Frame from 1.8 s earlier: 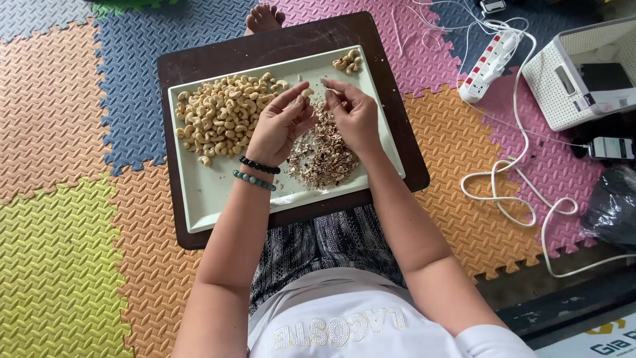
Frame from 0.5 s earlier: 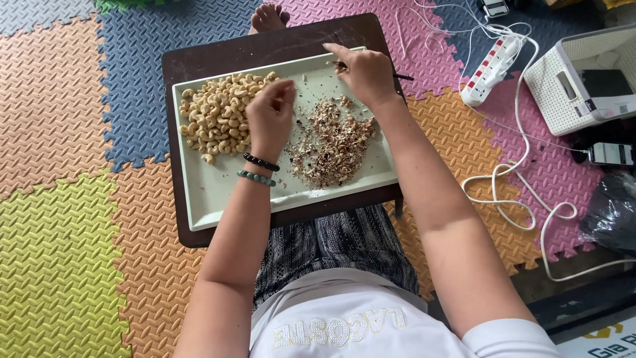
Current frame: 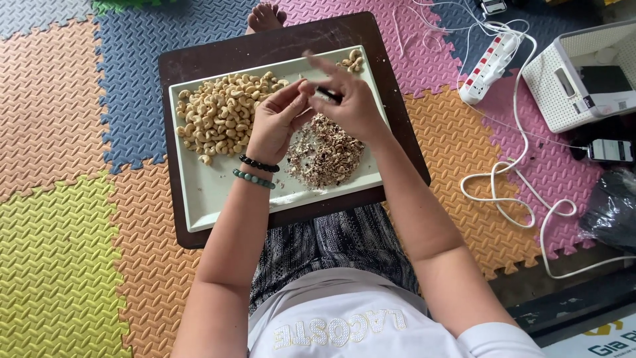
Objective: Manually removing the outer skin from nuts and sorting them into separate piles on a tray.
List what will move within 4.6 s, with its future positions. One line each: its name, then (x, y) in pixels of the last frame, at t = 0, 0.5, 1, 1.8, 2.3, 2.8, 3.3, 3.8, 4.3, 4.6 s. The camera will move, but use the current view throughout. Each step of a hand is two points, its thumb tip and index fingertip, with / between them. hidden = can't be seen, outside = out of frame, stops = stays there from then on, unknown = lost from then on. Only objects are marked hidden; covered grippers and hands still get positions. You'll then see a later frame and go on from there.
small black-handled knife: (333, 96) (338, 105) (340, 108) (342, 106) (345, 103) (340, 107) (341, 103) (343, 102) (395, 95) (381, 68)
left hand: (300, 100)/(303, 82) (304, 98)/(303, 82) (304, 100)/(304, 85) (300, 92)/(307, 93) (296, 91)/(306, 90) (295, 95)/(305, 99) (296, 96)/(305, 96) (293, 89)/(302, 100) (324, 117)/(326, 91) (255, 83)/(256, 76)
right hand: (307, 100)/(307, 56) (316, 99)/(314, 82) (315, 103)/(313, 85) (322, 96)/(318, 86) (325, 91)/(321, 84) (319, 100)/(315, 91) (321, 94)/(315, 88) (323, 93)/(319, 82) (380, 90)/(380, 56) (374, 64)/(367, 34)

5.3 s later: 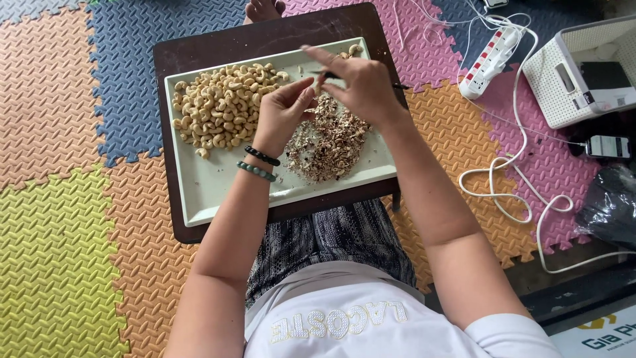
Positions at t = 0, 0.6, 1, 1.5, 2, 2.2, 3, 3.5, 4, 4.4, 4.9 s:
small black-handled knife: (341, 77) (338, 103) (339, 103) (339, 106) (345, 111) (341, 107) (338, 107) (342, 107) (340, 104) (340, 104) (348, 101)
left hand: (310, 94)/(312, 79) (305, 89)/(304, 73) (305, 92)/(302, 73) (310, 95)/(306, 78) (311, 98)/(307, 85) (311, 101)/(309, 87) (306, 96)/(300, 86) (311, 96)/(304, 89) (306, 94)/(302, 80) (312, 97)/(302, 82) (312, 98)/(303, 96)
right hand: (322, 79)/(308, 47) (314, 97)/(312, 73) (317, 96)/(315, 74) (319, 94)/(313, 80) (318, 95)/(314, 89) (323, 93)/(318, 84) (317, 98)/(313, 86) (323, 92)/(317, 85) (323, 94)/(317, 84) (320, 95)/(316, 84) (328, 93)/(325, 79)

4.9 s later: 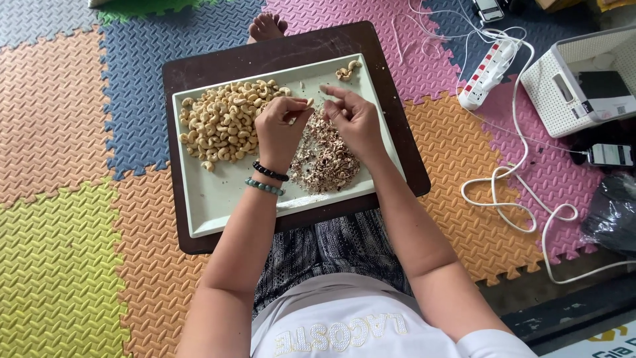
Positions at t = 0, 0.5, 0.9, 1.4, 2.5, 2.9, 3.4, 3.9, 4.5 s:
small black-handled knife: (345, 110) (335, 121) (338, 119) (337, 121) (336, 86) (338, 99) (336, 113) stops
left hand: (311, 108)/(302, 106) (309, 109)/(301, 111) (310, 109)/(302, 112) (311, 111)/(304, 108) (305, 101)/(309, 94) (299, 95)/(299, 82) (304, 100)/(307, 88) (307, 102)/(307, 96) (308, 104)/(307, 98)
right hand: (326, 103)/(322, 90) (315, 109)/(310, 100) (318, 109)/(316, 102) (315, 113)/(315, 105) (314, 82)/(305, 59) (324, 88)/(318, 69) (315, 108)/(313, 88) (322, 108)/(314, 93) (317, 106)/(310, 95)

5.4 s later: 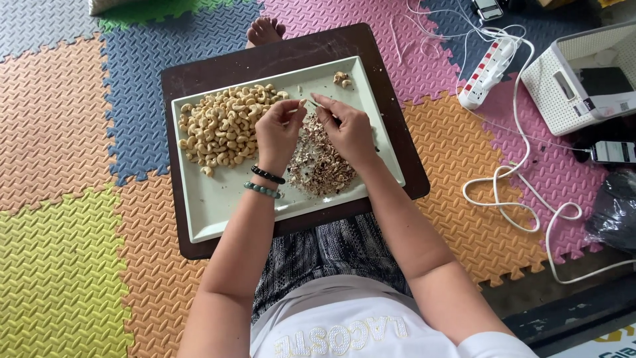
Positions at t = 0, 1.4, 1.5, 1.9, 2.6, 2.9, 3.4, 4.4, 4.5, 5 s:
small black-handled knife: (335, 116) (334, 120) (333, 121) (336, 117) (335, 119) (338, 114) (346, 109) (335, 98) (329, 102) (332, 119)
left hand: (303, 109)/(300, 103) (309, 111)/(303, 107) (308, 112)/(303, 107) (305, 106)/(304, 101) (304, 106)/(302, 101) (304, 108)/(305, 101) (287, 102)/(300, 92) (311, 116)/(311, 100) (310, 116)/(311, 102) (302, 105)/(301, 95)
right hand: (317, 108)/(313, 95) (314, 112)/(308, 102) (316, 109)/(309, 103) (321, 110)/(316, 99) (317, 113)/(312, 103) (321, 109)/(317, 103) (329, 103)/(326, 86) (321, 102)/(313, 68) (317, 107)/(305, 75) (313, 111)/(310, 93)

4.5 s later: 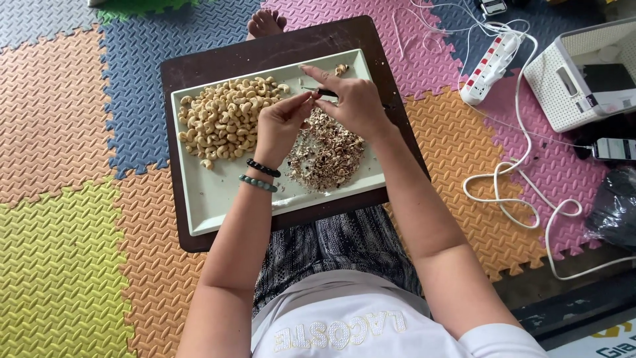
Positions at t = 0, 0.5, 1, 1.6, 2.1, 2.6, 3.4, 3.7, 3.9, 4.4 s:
small black-handled knife: (329, 93) (332, 111) (338, 116) (338, 106) (333, 113) (342, 104) (335, 81) (332, 98) (338, 99) (333, 109)
cashew nut: hidden (340, 67) (340, 67) (340, 67) (340, 67) (340, 67) (307, 85) (302, 90) stops
left hand: (309, 109)/(311, 94) (301, 97)/(301, 87) (302, 98)/(301, 91) (294, 96)/(303, 93) (297, 98)/(302, 93) (297, 98)/(299, 94) (306, 100)/(304, 80) (298, 99)/(299, 84) (295, 94)/(299, 83) (300, 98)/(303, 87)
right hand: (316, 99)/(304, 66) (312, 103)/(309, 84) (314, 100)/(308, 90) (322, 96)/(315, 85) (313, 104)/(309, 93) (324, 95)/(321, 87) (312, 82)/(313, 53) (307, 97)/(314, 65) (321, 91)/(320, 72) (311, 101)/(307, 85)

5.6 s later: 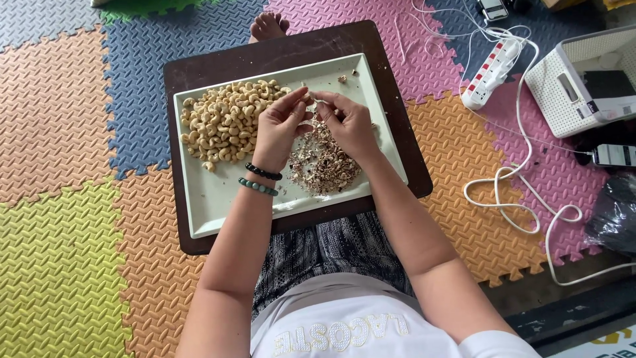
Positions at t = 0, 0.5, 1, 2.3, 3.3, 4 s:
small black-handled knife: (337, 112) (335, 112) (334, 113) (334, 112) (362, 82) (339, 113)
cashew nut: (342, 80) (342, 80) (342, 80) (342, 80) (342, 78) (308, 101)
left hand: (302, 101)/(303, 88) (308, 105)/(305, 94) (300, 99)/(305, 94) (300, 100)/(307, 99) (281, 96)/(281, 86) (303, 102)/(306, 90)
right hand: (319, 105)/(313, 95) (317, 106)/(313, 95) (317, 104)/(312, 91) (313, 106)/(311, 100) (342, 79)/(336, 55) (320, 107)/(316, 94)

